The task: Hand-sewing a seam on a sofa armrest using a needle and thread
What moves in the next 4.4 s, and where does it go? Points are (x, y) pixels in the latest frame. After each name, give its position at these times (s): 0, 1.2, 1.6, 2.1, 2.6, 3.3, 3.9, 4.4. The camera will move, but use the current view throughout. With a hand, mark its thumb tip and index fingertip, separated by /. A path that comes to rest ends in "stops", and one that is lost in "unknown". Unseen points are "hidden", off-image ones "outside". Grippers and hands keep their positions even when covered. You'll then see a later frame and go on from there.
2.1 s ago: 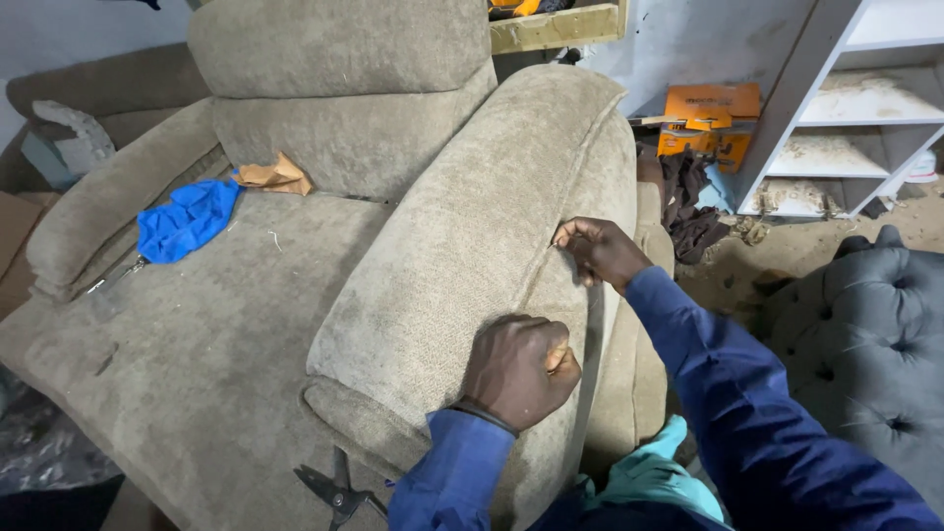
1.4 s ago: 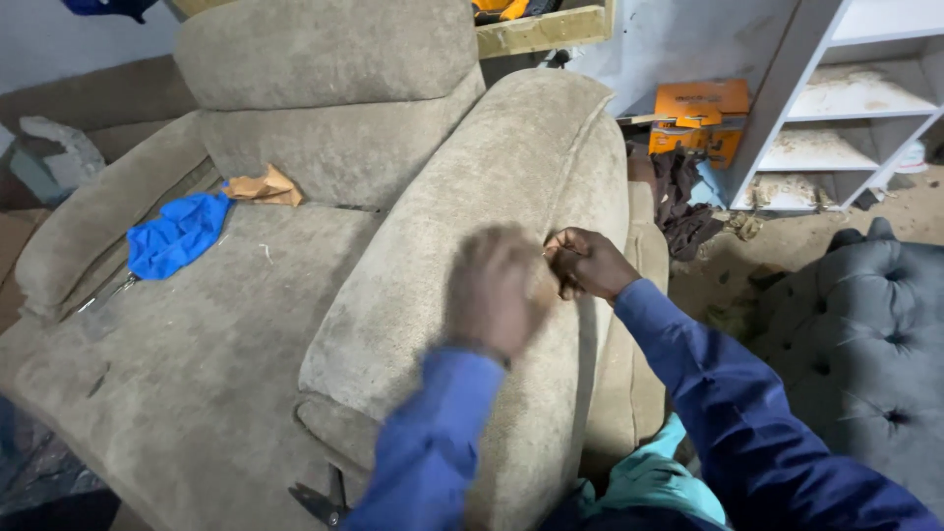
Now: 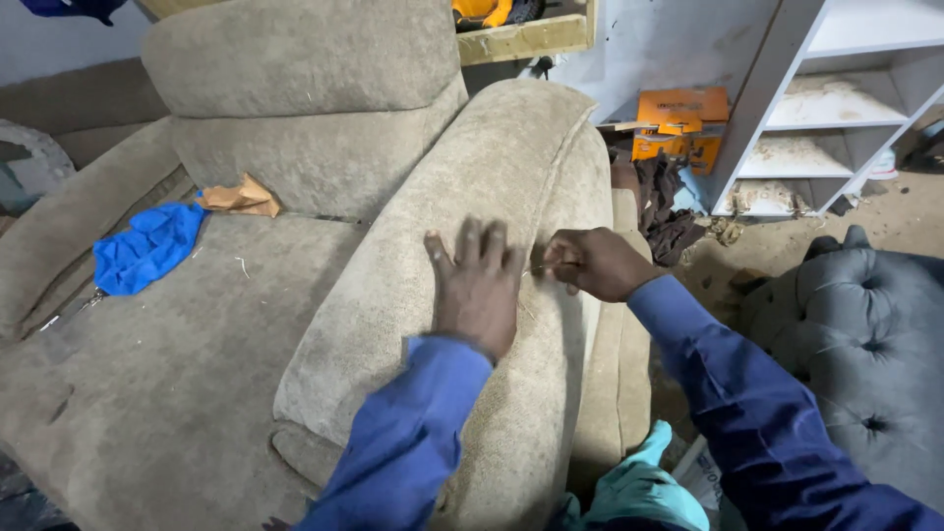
curved needle with thread: (537, 267) (565, 289) (650, 245) (600, 268) (544, 261) (542, 261) (538, 267) (535, 267)
left hand: (502, 293)/(515, 249) (557, 283)/(557, 296) (572, 367)/(547, 374) (543, 373)/(535, 387) (545, 385)/(539, 388) stops
right hand: (555, 273)/(554, 265) (571, 296)/(565, 301) (653, 245)/(648, 248) (610, 259)/(606, 254) (542, 264)/(543, 265) (549, 262)/(547, 264) (541, 266)/(538, 271) (543, 269)/(545, 268)

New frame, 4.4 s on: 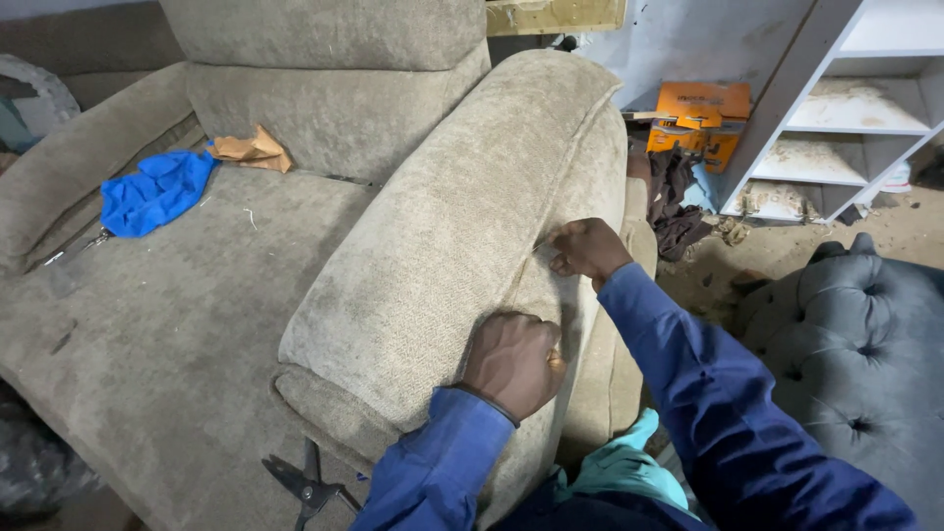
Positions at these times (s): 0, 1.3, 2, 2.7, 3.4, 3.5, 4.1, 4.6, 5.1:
left hand: (549, 350)/(545, 356) (549, 349)/(544, 357) (550, 351)/(542, 358) (549, 350)/(542, 357) (550, 351)/(543, 358) (548, 354)/(543, 361) (583, 377)/(558, 379) (519, 271)/(508, 203) (503, 247)/(502, 196)

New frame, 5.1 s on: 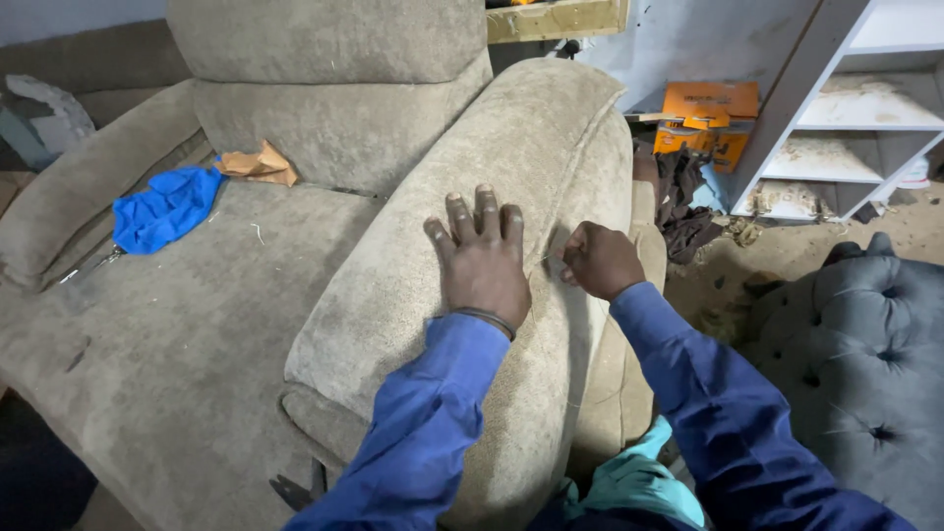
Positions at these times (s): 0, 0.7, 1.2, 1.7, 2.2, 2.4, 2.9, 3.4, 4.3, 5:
curved needle with thread: (555, 258) (549, 256) (559, 247) (579, 240) (608, 231) (685, 222) (583, 260) (560, 261) stops
left hand: (508, 265)/(506, 213) (526, 292)/(535, 280) (534, 275)/(534, 276) (529, 302)/(523, 283) (609, 335)/(577, 339) (567, 354)/(539, 356) (545, 350)/(526, 358) (553, 378)/(537, 384) stops
right hand: (570, 250)/(572, 254) (566, 257)/(570, 250) (576, 268)/(582, 230) (522, 312)/(522, 296) (637, 232)/(608, 248) (693, 222)/(680, 227) (584, 265)/(575, 260) (571, 258)/(561, 264) stops

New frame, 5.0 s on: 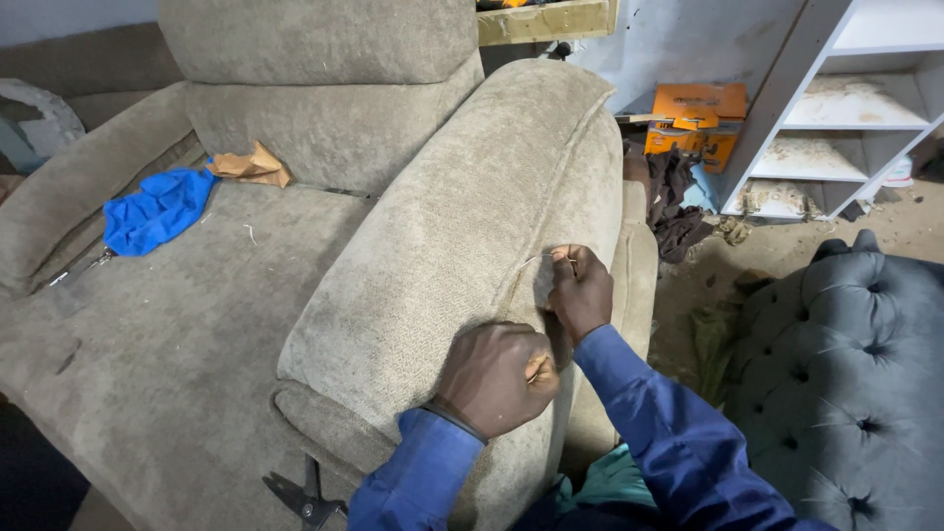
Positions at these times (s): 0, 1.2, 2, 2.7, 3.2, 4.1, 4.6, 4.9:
left hand: (543, 371)/(529, 376) (502, 270)/(485, 216) (491, 253)/(486, 211) (490, 256)/(488, 213) (493, 255)/(486, 214) (514, 283)/(521, 274) (523, 278)/(519, 280) (524, 291)/(514, 296)
right hand: (560, 253)/(551, 258) (539, 259)/(534, 260) (543, 255)/(544, 254) (538, 253)/(541, 252) (528, 267)/(531, 261) (553, 239)/(555, 241) (539, 254)/(549, 242) (516, 329)/(505, 290)

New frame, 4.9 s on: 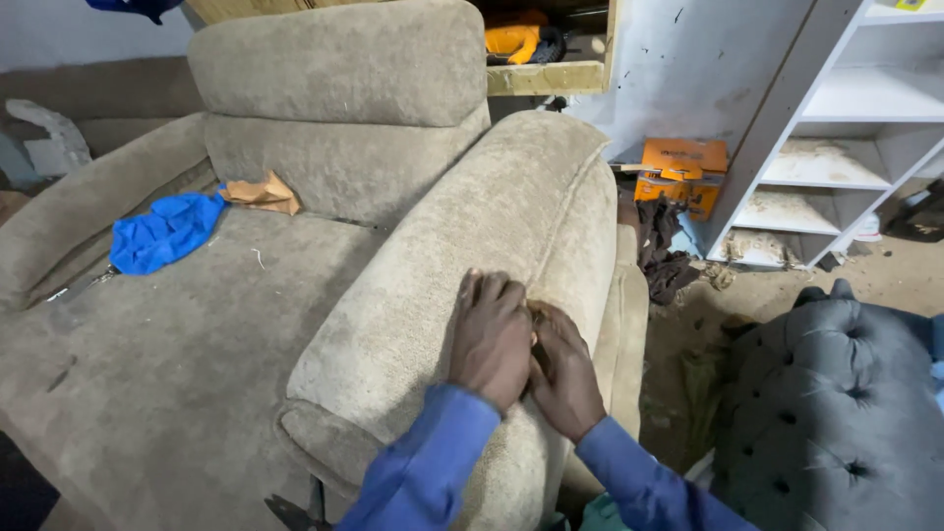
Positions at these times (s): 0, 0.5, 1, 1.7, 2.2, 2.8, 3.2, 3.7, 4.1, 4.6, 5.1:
curved needle with thread: (558, 280) (599, 265) (647, 299) (551, 282) (541, 287) (538, 300) (530, 294) (523, 301) (536, 284) (534, 290) (546, 282)
left hand: (536, 322)/(526, 327) (624, 354)/(600, 357) (587, 368)/(563, 398) (559, 411)/(564, 359) (561, 417)/(567, 358) (522, 319)/(482, 237) (507, 304)/(482, 241) (509, 305)/(485, 238) (518, 312)/(525, 306) (525, 309)/(526, 304) (528, 323)/(531, 311)
right hand: (527, 359)/(518, 321) (627, 266)/(610, 287) (660, 295)/(650, 305) (550, 280)/(552, 285) (549, 273)/(548, 290) (545, 294)/(550, 295) (551, 285)/(548, 293) (533, 302)/(534, 296) (555, 280)/(559, 274) (544, 286)/(534, 294) (524, 343)/(524, 317)

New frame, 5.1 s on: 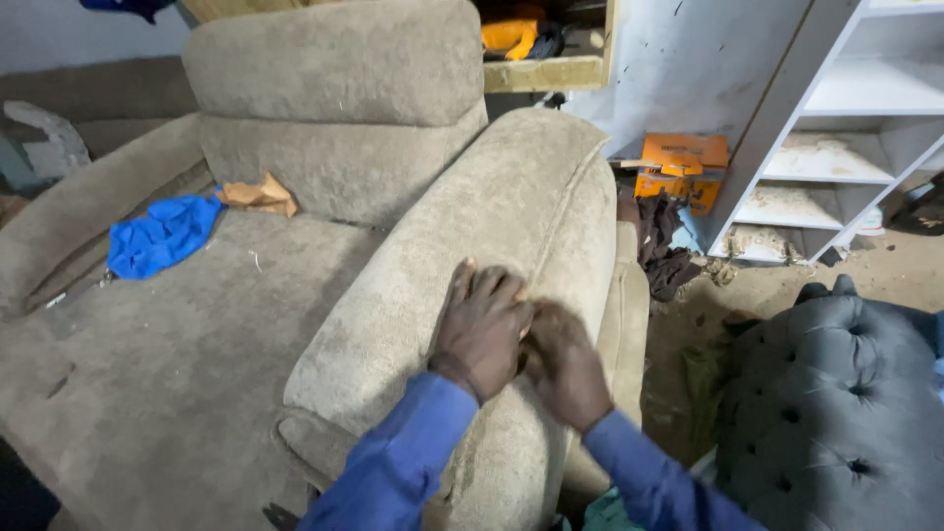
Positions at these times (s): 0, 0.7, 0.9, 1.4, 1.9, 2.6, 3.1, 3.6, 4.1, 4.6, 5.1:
curved needle with thread: (543, 288) (568, 274) (602, 246) (655, 276) (548, 295) (545, 300) (546, 299) (544, 301) (537, 301) (537, 294) (527, 299)
left hand: (525, 331)/(527, 319) (579, 325)/(560, 304) (589, 389)/(561, 355) (555, 372)/(530, 386) (534, 396)/(523, 397) (536, 393)/(529, 400) (538, 393)/(524, 401) (537, 398)/(529, 401) (571, 413)/(537, 416) (499, 302)/(485, 245) (488, 294)/(490, 247)
right hand: (521, 350)/(521, 324) (604, 278)/(580, 291) (636, 242)/(612, 257) (668, 269)/(667, 274) (558, 296)/(554, 304) (553, 298)/(550, 307) (560, 300)/(555, 304) (553, 301)/(549, 309) (542, 295)/(545, 308) (542, 291)/(541, 295) (529, 301)/(529, 305)

